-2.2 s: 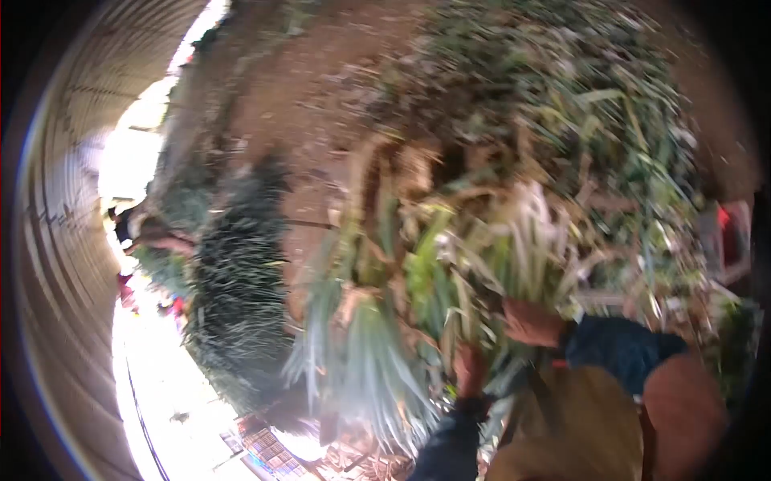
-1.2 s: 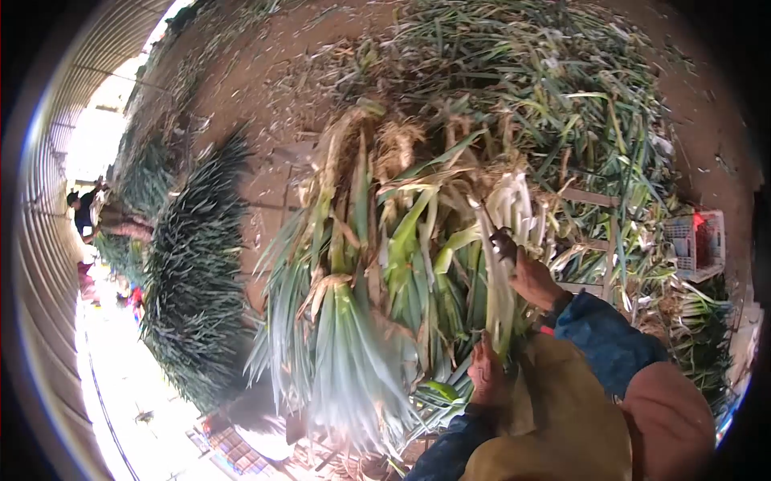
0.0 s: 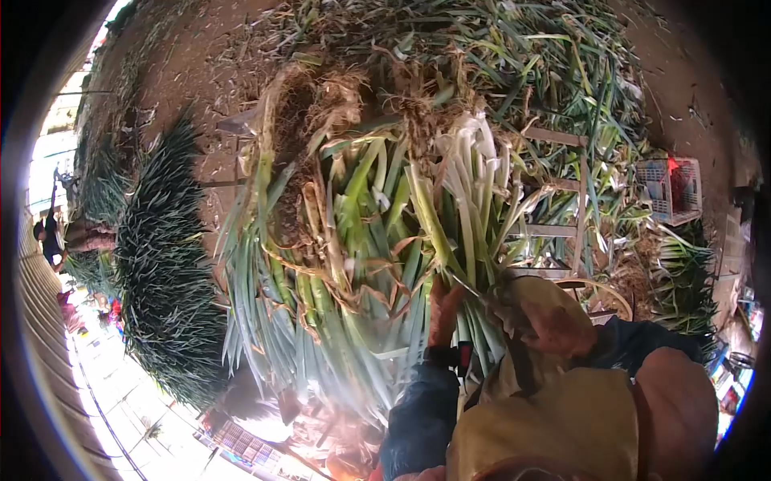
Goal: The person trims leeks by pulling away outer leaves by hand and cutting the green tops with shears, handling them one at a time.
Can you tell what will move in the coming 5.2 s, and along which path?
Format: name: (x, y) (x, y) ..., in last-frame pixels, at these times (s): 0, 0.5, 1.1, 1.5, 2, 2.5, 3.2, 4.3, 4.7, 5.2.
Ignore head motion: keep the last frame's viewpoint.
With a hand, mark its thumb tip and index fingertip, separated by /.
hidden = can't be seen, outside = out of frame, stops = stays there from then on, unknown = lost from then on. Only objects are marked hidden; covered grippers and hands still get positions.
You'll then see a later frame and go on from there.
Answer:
metal shears: (496, 303) (504, 278) (508, 293) (485, 272) (474, 203) (459, 171) (448, 162) (493, 255) (478, 265) (492, 247)
leek: (438, 240) (441, 257) (448, 247) (441, 243) (435, 236) (436, 227) (433, 230) (495, 185) stops
leek: hidden hidden hidden hidden hidden hidden hidden (432, 215) (432, 220) (450, 247)
left hand: (461, 281)/(458, 271) (446, 271)/(452, 274) (457, 290)/(459, 281) (440, 287)/(434, 284) (432, 297)/(426, 292) (450, 305)/(440, 296) (452, 307)/(448, 302) (451, 244)/(440, 232) (446, 257)/(427, 249) (458, 301)/(459, 288)
right hand: (525, 337)/(523, 295) (525, 305)/(526, 275) (528, 324)/(530, 286) (511, 306)/(513, 269) (488, 241)/(495, 207) (473, 205)/(479, 178) (461, 189)/(469, 175) (513, 284)/(512, 247) (499, 291)/(499, 259) (509, 279)/(512, 243)

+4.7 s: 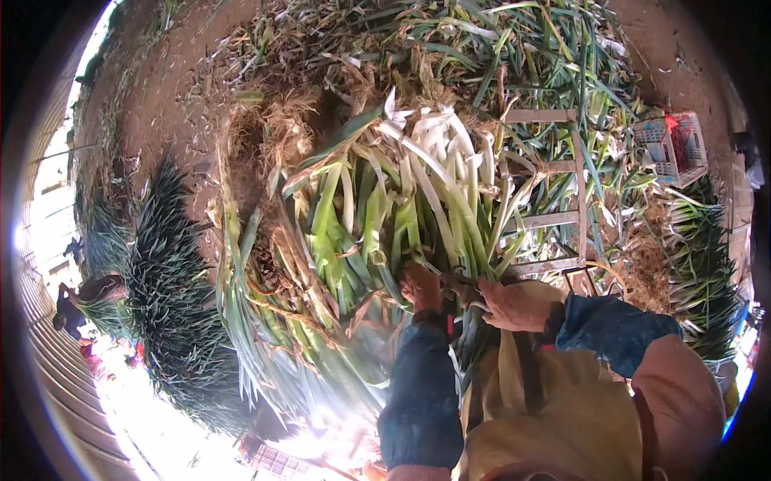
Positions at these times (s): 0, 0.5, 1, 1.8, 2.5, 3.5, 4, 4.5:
metal shears: (463, 289) (473, 270) (443, 238) (486, 236) (455, 326) (471, 342) (437, 293) (385, 272)
leek: (412, 238) (427, 274) (429, 284) (439, 246) hidden hidden hidden hidden
leek: hidden hidden hidden (324, 314) (368, 270) (372, 277) (377, 268) (366, 281)
left hand: (434, 276)/(412, 269) (444, 331)/(445, 314) (451, 350)/(453, 333) (340, 330)/(318, 327) (395, 314)/(393, 299) (407, 314)/(404, 302) (393, 297)/(394, 296) (409, 317)/(408, 312)
right hand: (489, 313)/(485, 279) (497, 303)/(496, 262) (469, 266)/(469, 240) (508, 269)/(506, 238) (486, 355)/(475, 313) (501, 365)/(490, 327) (474, 322)/(462, 282) (418, 301)/(403, 257)

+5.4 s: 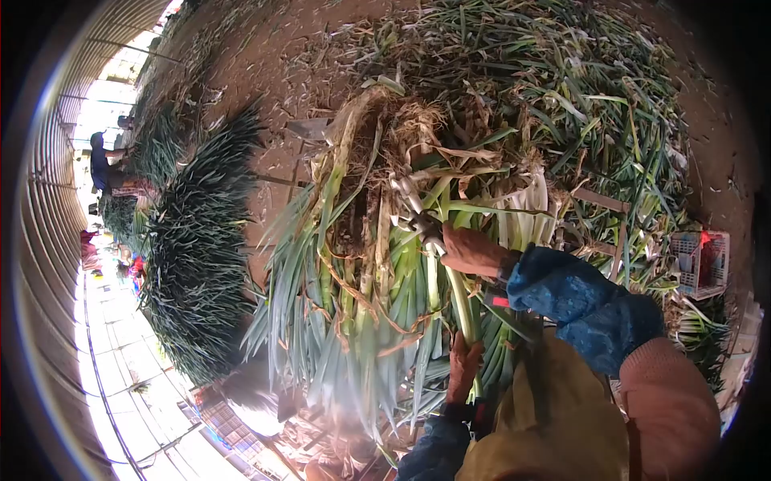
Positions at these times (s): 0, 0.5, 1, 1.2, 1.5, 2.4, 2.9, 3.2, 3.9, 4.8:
metal shears: (426, 227) (528, 188) (482, 304) (483, 310) (504, 312) (496, 329) (494, 292) (489, 287) (474, 253) (488, 195)
leek: (458, 295) (503, 261) (505, 247) (505, 247) (505, 247) (505, 247) (505, 247) (505, 247) (505, 247) hidden
leek: hidden (383, 279) (383, 279) (383, 279) (429, 260) (444, 266) (448, 268) (447, 256) (444, 260) (471, 256)
left hand: (480, 342)/(475, 334) (500, 300)/(491, 287) (377, 324)/(359, 315) (373, 318)/(360, 306) (434, 296)/(432, 276) (442, 305)/(440, 296) (440, 300)/(435, 292) (456, 297)/(455, 293) (461, 309)/(459, 309) (498, 322)/(492, 315)
right hand: (451, 253)/(451, 231) (529, 210)/(541, 189) (499, 338)/(498, 301) (503, 342)/(498, 310) (515, 346)/(517, 311) (513, 359)/(518, 334) (508, 325)/(514, 286) (507, 320)/(511, 285) (491, 286)/(496, 250) (502, 223)/(507, 189)

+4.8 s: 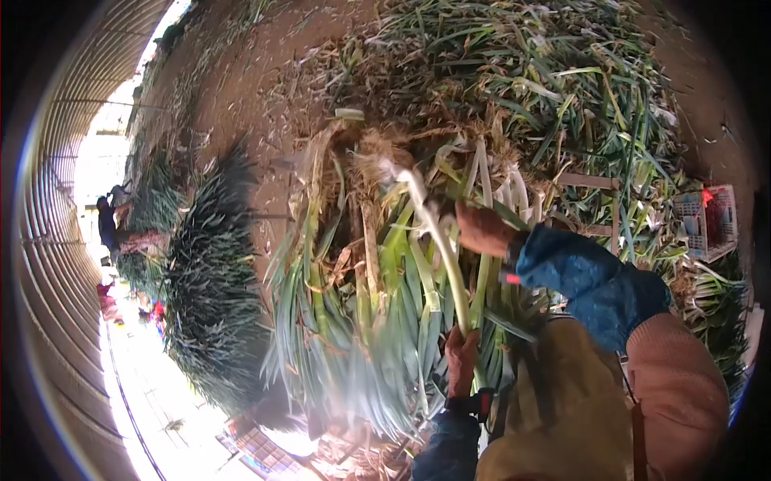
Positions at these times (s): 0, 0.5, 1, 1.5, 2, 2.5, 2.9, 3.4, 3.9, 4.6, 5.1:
metal shears: (445, 210) (496, 229) (437, 345) (444, 378) (474, 343) (470, 342) (457, 301) (431, 259) (435, 269) (458, 330) (488, 337)
leek: (451, 267) (482, 259) (483, 248) (483, 248) (483, 248) (483, 248) (483, 248) hidden hidden hidden hidden
leek: hidden hidden (365, 300) (376, 317) (395, 308) (415, 301) (434, 298) (431, 301) (459, 257) (462, 289) hidden
leek: hidden hidden (376, 283) (376, 283) (376, 283) (376, 283) (376, 283) (376, 283) (376, 283) (377, 299) (417, 277)
left hand: (476, 331)/(471, 324) (475, 292)/(466, 285) (386, 335)/(369, 334) (393, 342)/(403, 335) (401, 326)/(390, 314) (446, 328)/(446, 327) (462, 341)/(465, 341) (462, 346)/(465, 341) (484, 315)/(481, 309) (392, 336)/(374, 323) (429, 309)/(425, 298)
right hand: (462, 235)/(463, 200) (514, 260)/(513, 228) (462, 375)/(458, 343) (467, 398)/(463, 367) (493, 372)/(495, 343) (491, 369)/(492, 338) (486, 331)/(480, 298) (455, 282)/(450, 254) (463, 302)/(461, 264) (481, 363)/(478, 327) (509, 370)/(508, 333)

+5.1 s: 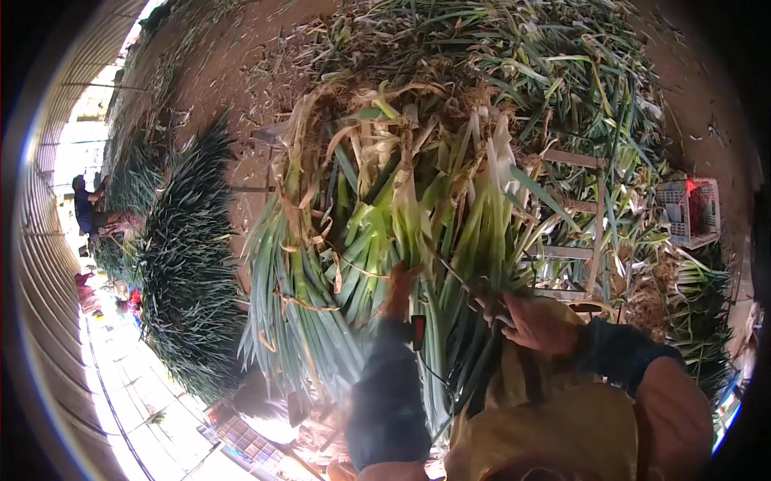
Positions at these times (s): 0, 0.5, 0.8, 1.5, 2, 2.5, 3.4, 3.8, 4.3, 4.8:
metal shears: (484, 298) (487, 254) (474, 268) (468, 252) (472, 235) (495, 210) (527, 197) (531, 194) (519, 164) (460, 270)
leek: (408, 234) (409, 226) (418, 221) (434, 279) (453, 260) (464, 240) (502, 225) (498, 225) (504, 212) (521, 211)
left hand: (419, 273)/(414, 262) (359, 148)/(345, 131) (429, 249)/(412, 247) (448, 319)/(447, 314) (461, 304)/(463, 300) (469, 289)/(469, 285) (507, 280)/(491, 258) (503, 278)/(487, 262) (507, 261)/(495, 243) (385, 261)/(366, 251)
right hand: (507, 334)/(506, 293) (504, 290)/(505, 254) (499, 310)/(501, 269) (486, 283)/(488, 255) (488, 266)/(492, 234) (503, 246)/(515, 215) (539, 226)/(546, 196) (541, 222)/(549, 195) (532, 195)/(534, 169) (481, 293)/(473, 264)

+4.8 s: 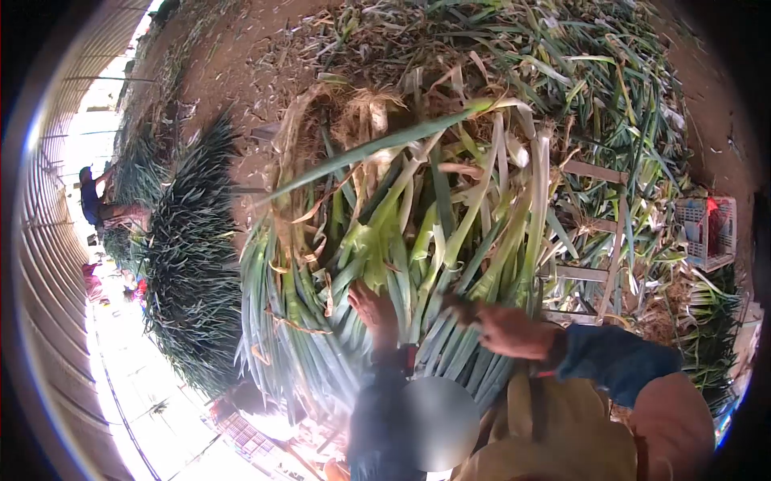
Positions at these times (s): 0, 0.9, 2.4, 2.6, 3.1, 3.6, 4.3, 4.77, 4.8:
metal shears: (460, 309) (490, 310) (478, 276) (478, 344) (487, 360) (484, 298) (487, 236) (498, 301) (492, 310)
leek: (376, 265) (401, 287) (428, 283) (433, 308) (447, 310) (449, 314) (470, 305) (481, 267) (481, 267)
left hand: (380, 287)/(360, 276) (408, 313)/(412, 294) (429, 324)/(432, 319) (432, 347)/(438, 340) (448, 348)/(456, 340) (452, 361)/(457, 350) (477, 375)/(477, 359) (426, 305)/(413, 300) (428, 304)/(415, 301)
right hand: (482, 335)/(476, 304) (503, 349)/(509, 311) (491, 309)/(501, 274) (500, 373)/(504, 333) (508, 387)/(512, 348) (502, 332)/(507, 295) (504, 278)/(507, 243) (514, 333)/(516, 297) (507, 342)/(509, 304)

